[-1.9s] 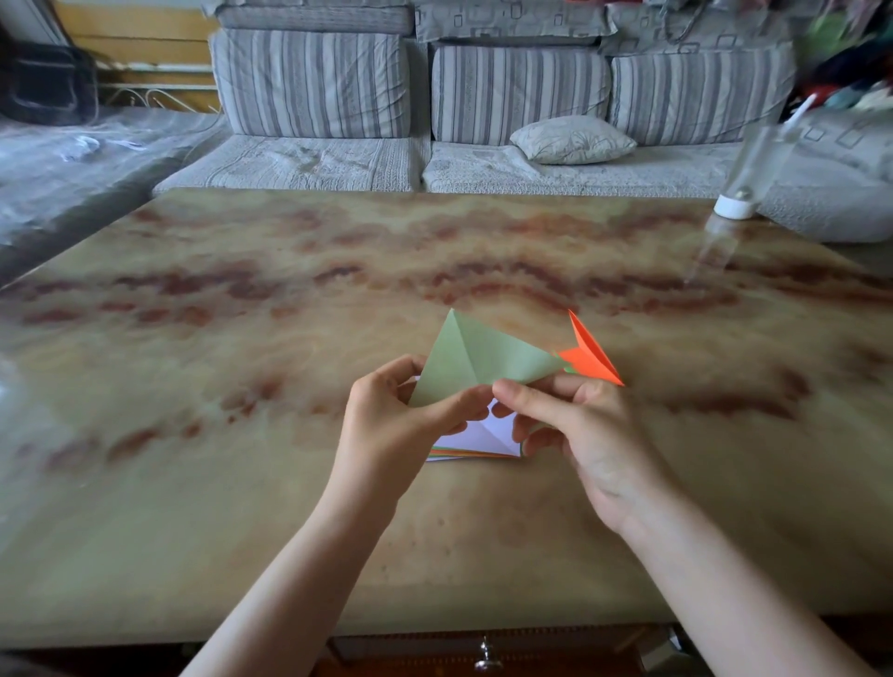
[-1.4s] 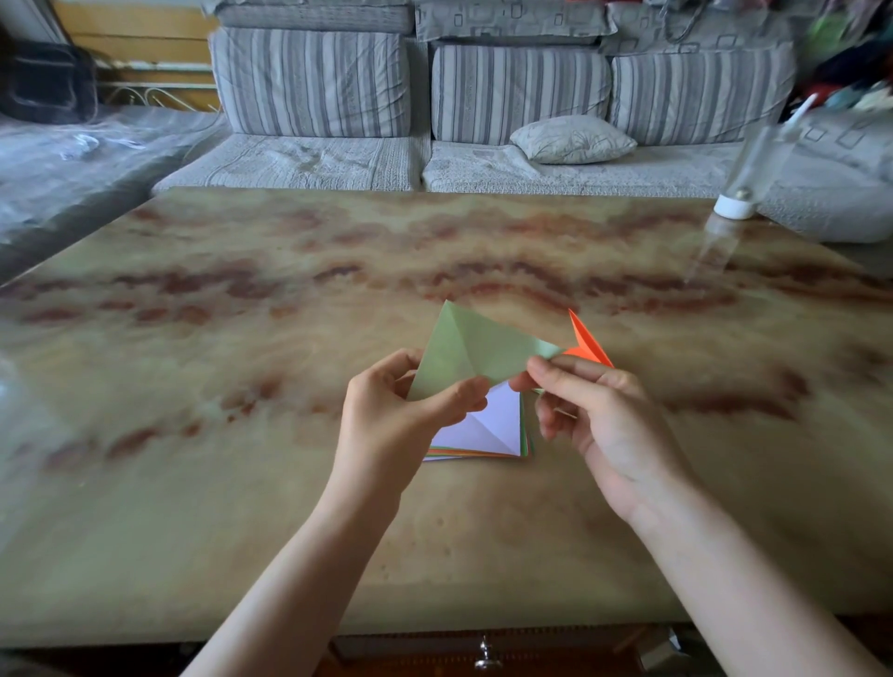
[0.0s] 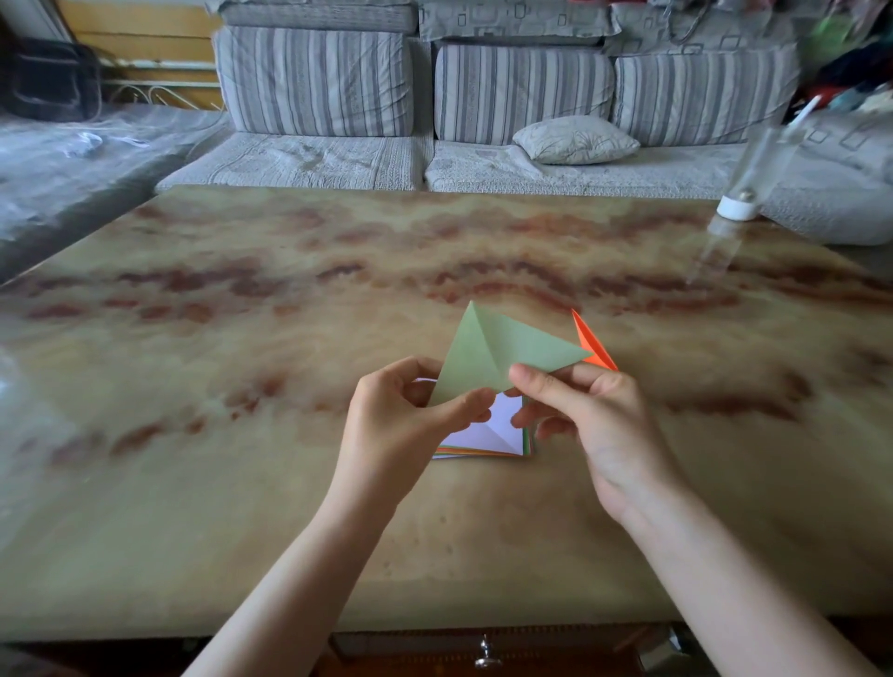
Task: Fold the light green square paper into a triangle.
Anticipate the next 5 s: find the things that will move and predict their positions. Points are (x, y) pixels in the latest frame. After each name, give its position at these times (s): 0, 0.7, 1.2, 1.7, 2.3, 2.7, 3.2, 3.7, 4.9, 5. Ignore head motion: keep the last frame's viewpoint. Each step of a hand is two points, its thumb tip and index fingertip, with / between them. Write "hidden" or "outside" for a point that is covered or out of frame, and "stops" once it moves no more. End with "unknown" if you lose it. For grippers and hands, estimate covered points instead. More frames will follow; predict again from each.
light green square paper: (493, 352) (557, 324) (482, 410) (478, 369) (503, 374) (486, 409) (496, 412) (503, 409) (508, 395) (510, 395)
left hand: (492, 395)/(475, 386) (437, 409)/(431, 389) (465, 388)/(474, 364) (457, 387)/(458, 367) (466, 363)/(492, 396) (467, 367)/(467, 345) (475, 366)/(472, 356) (457, 353)/(468, 361) (478, 368)/(469, 368) (476, 367)/(471, 367)
right hand: (511, 373)/(513, 384) (567, 344)/(569, 351) (503, 390)/(505, 367) (471, 412)/(480, 398) (524, 364)/(523, 359) (496, 384)/(499, 370) (492, 384)/(494, 386) (491, 384)/(498, 387) (517, 372)/(502, 368) (522, 369)/(505, 365)

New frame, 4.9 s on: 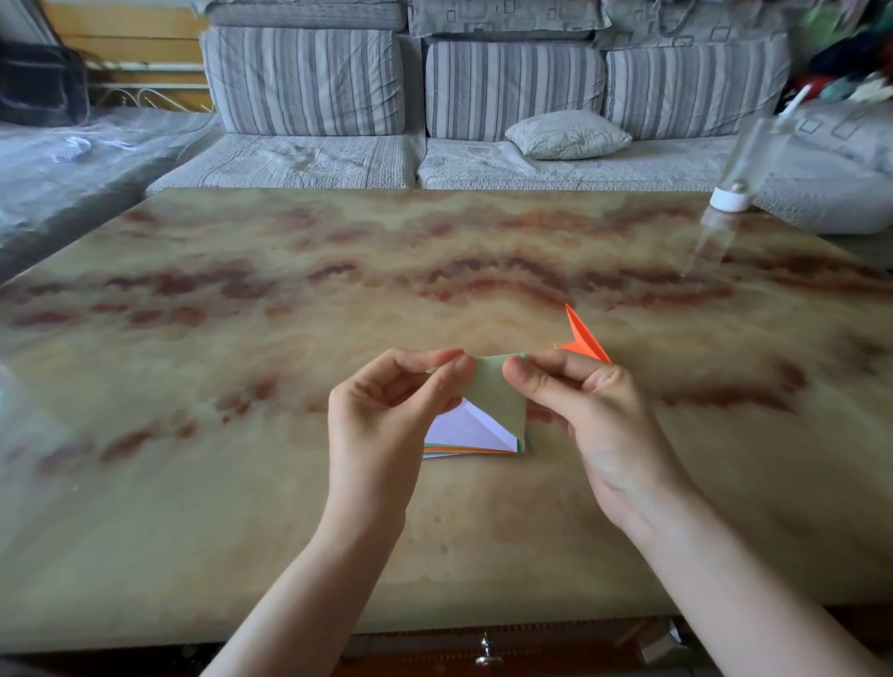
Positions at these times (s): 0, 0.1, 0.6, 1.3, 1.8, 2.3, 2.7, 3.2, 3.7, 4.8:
light green square paper: (500, 392) (502, 392) (505, 406) (509, 394) (508, 430) (504, 426) (502, 424) (489, 425) (470, 414) (447, 400)
left hand: (469, 366)/(459, 366) (467, 365)/(461, 365) (472, 370)/(468, 371) (470, 366)/(468, 368) (500, 392)/(500, 397) (491, 386)/(490, 404) (490, 384)/(489, 397) (480, 381)/(484, 392) (465, 365)/(474, 383) (434, 350)/(439, 380)
right hand: (508, 369)/(494, 365) (513, 366)/(496, 362) (493, 367)/(485, 370) (506, 375)/(505, 369) (492, 397)/(488, 396) (499, 377)/(499, 387) (498, 386)/(493, 392) (492, 397)/(490, 406) (487, 402)/(485, 412) (521, 386)/(503, 403)

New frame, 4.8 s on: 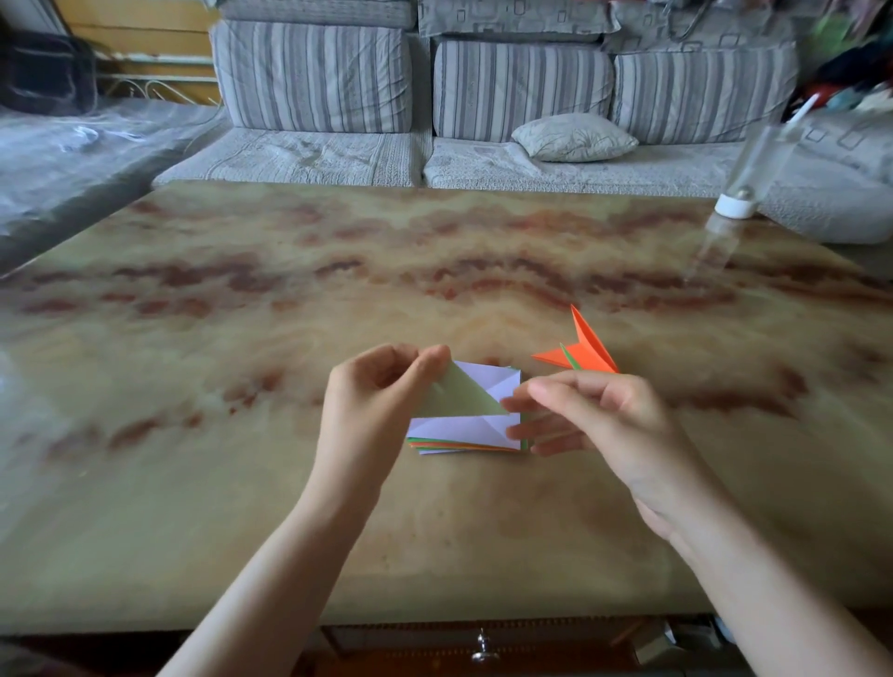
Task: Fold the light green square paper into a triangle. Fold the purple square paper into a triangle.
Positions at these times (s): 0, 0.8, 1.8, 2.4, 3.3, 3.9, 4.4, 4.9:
light green square paper: (455, 395) (626, 353) (570, 410) stops
purple square paper: (474, 423) (474, 423) (475, 389) (480, 385) (498, 371) (490, 385) stops
left hand: (442, 347)/(446, 376) (441, 390)/(430, 384) (430, 370)/(436, 384) (433, 356)/(452, 364) (483, 397)/(482, 372) (500, 408)/(497, 387) (500, 413)/(498, 385) (506, 424)/(501, 402)
right hand: (527, 384)/(508, 400) (645, 355)/(648, 349) (604, 338)/(596, 341) (504, 429)/(475, 401) (518, 357)/(526, 346) (505, 366)/(516, 366) stops

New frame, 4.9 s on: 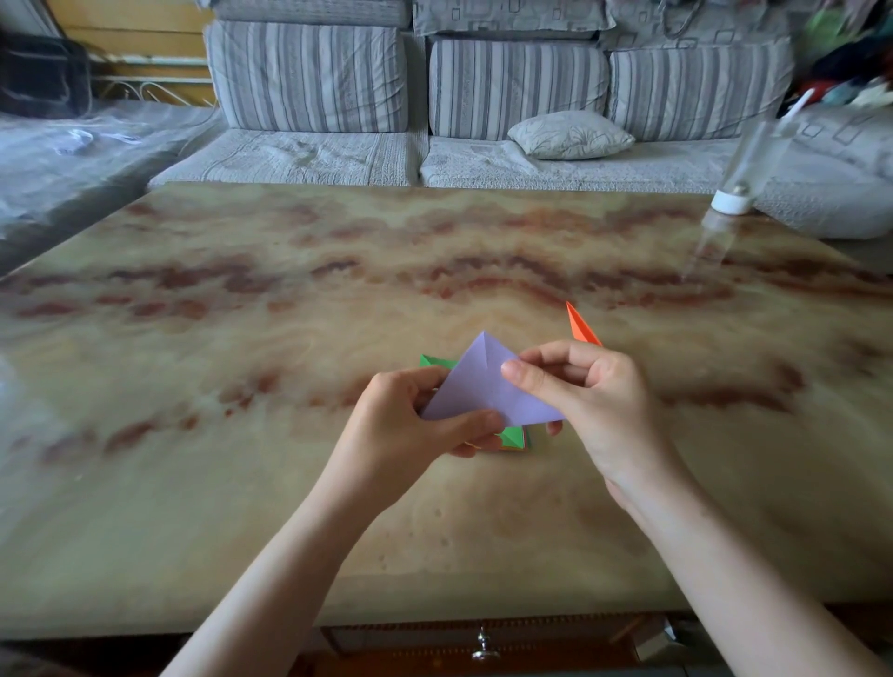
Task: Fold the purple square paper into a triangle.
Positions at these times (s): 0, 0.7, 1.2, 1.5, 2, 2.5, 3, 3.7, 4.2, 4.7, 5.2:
purple square paper: (487, 387) (478, 349) (477, 352) (458, 355) (486, 354) (519, 338) (487, 386) (469, 375) (468, 376) (484, 391) (486, 393)
left hand: (502, 422)/(496, 401) (496, 382)/(481, 381) (494, 385)/(480, 380) (469, 384)/(460, 381) (494, 397)/(484, 390) (474, 407)/(461, 386) (442, 351)/(466, 372) (444, 379)/(461, 365) (446, 375)/(463, 363) (466, 383)/(444, 326) (466, 387)/(460, 348)
right hand: (502, 362)/(512, 365) (501, 382)/(494, 385) (532, 357)/(536, 358) (565, 329)/(543, 348) (510, 368)/(513, 376) (542, 347)/(547, 356) (511, 382)/(515, 386) (486, 408)/(470, 390) (507, 375)/(496, 362) (502, 389)/(481, 379) (493, 387)/(487, 386)

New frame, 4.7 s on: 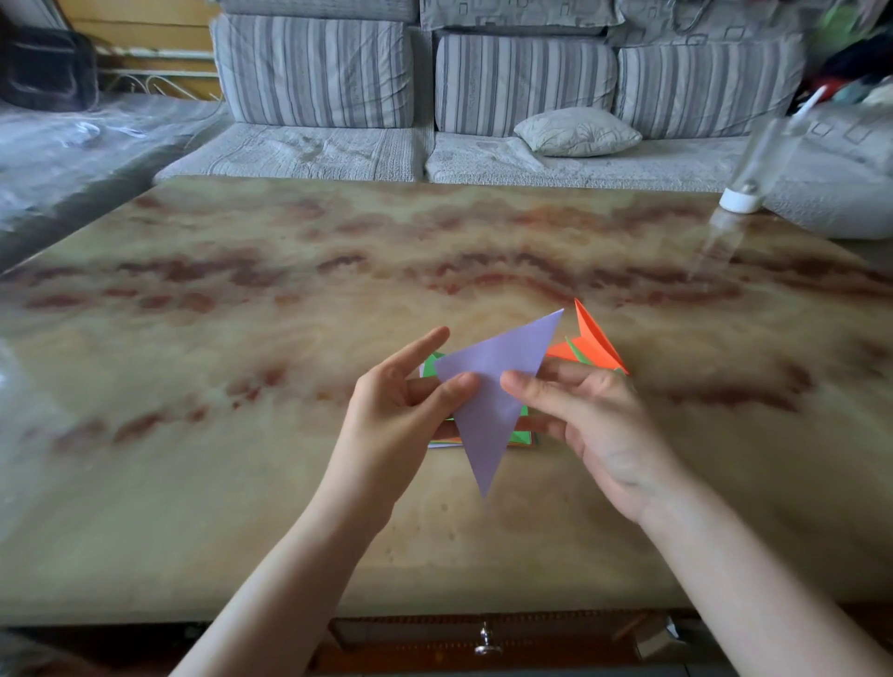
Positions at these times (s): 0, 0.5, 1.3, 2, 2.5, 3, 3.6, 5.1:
purple square paper: (493, 387) (494, 388) (489, 384) (487, 393) (482, 400) (485, 383) (507, 348) (499, 362)
left hand: (474, 378)/(453, 321) (474, 382)/(468, 343) (523, 405)/(499, 378) (519, 420)/(494, 387) (503, 432)/(485, 399) (514, 411)/(497, 389) (494, 417)/(464, 381) (471, 379)/(492, 392)
right hand: (512, 385)/(489, 374) (502, 382)/(495, 382) (499, 382)/(495, 388) (531, 370)/(524, 362) (583, 334)/(566, 331) (502, 392)/(504, 402) (525, 354)/(528, 366) (510, 366)/(515, 336)

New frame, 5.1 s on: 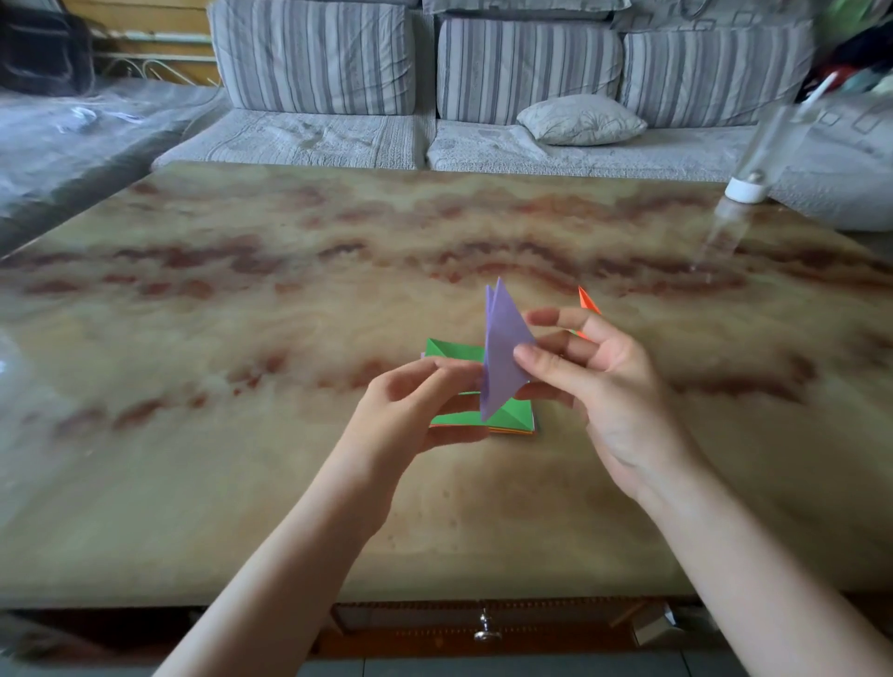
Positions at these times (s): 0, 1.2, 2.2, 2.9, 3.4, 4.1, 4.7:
purple square paper: (502, 349) (505, 392) (513, 381) (505, 406) (489, 406) (463, 392) (492, 405)
left hand: (474, 366)/(495, 380) (470, 349)/(464, 328) (469, 358)/(476, 365) (488, 368)/(489, 370) (477, 358)/(478, 370) (445, 334)/(450, 352) (485, 351)/(488, 374)
right hand: (513, 353)/(519, 323) (495, 367)/(501, 365) (510, 355)/(510, 353) (501, 363)/(498, 370) (498, 369)/(494, 378) (503, 391)/(499, 399) (519, 397)/(521, 373)

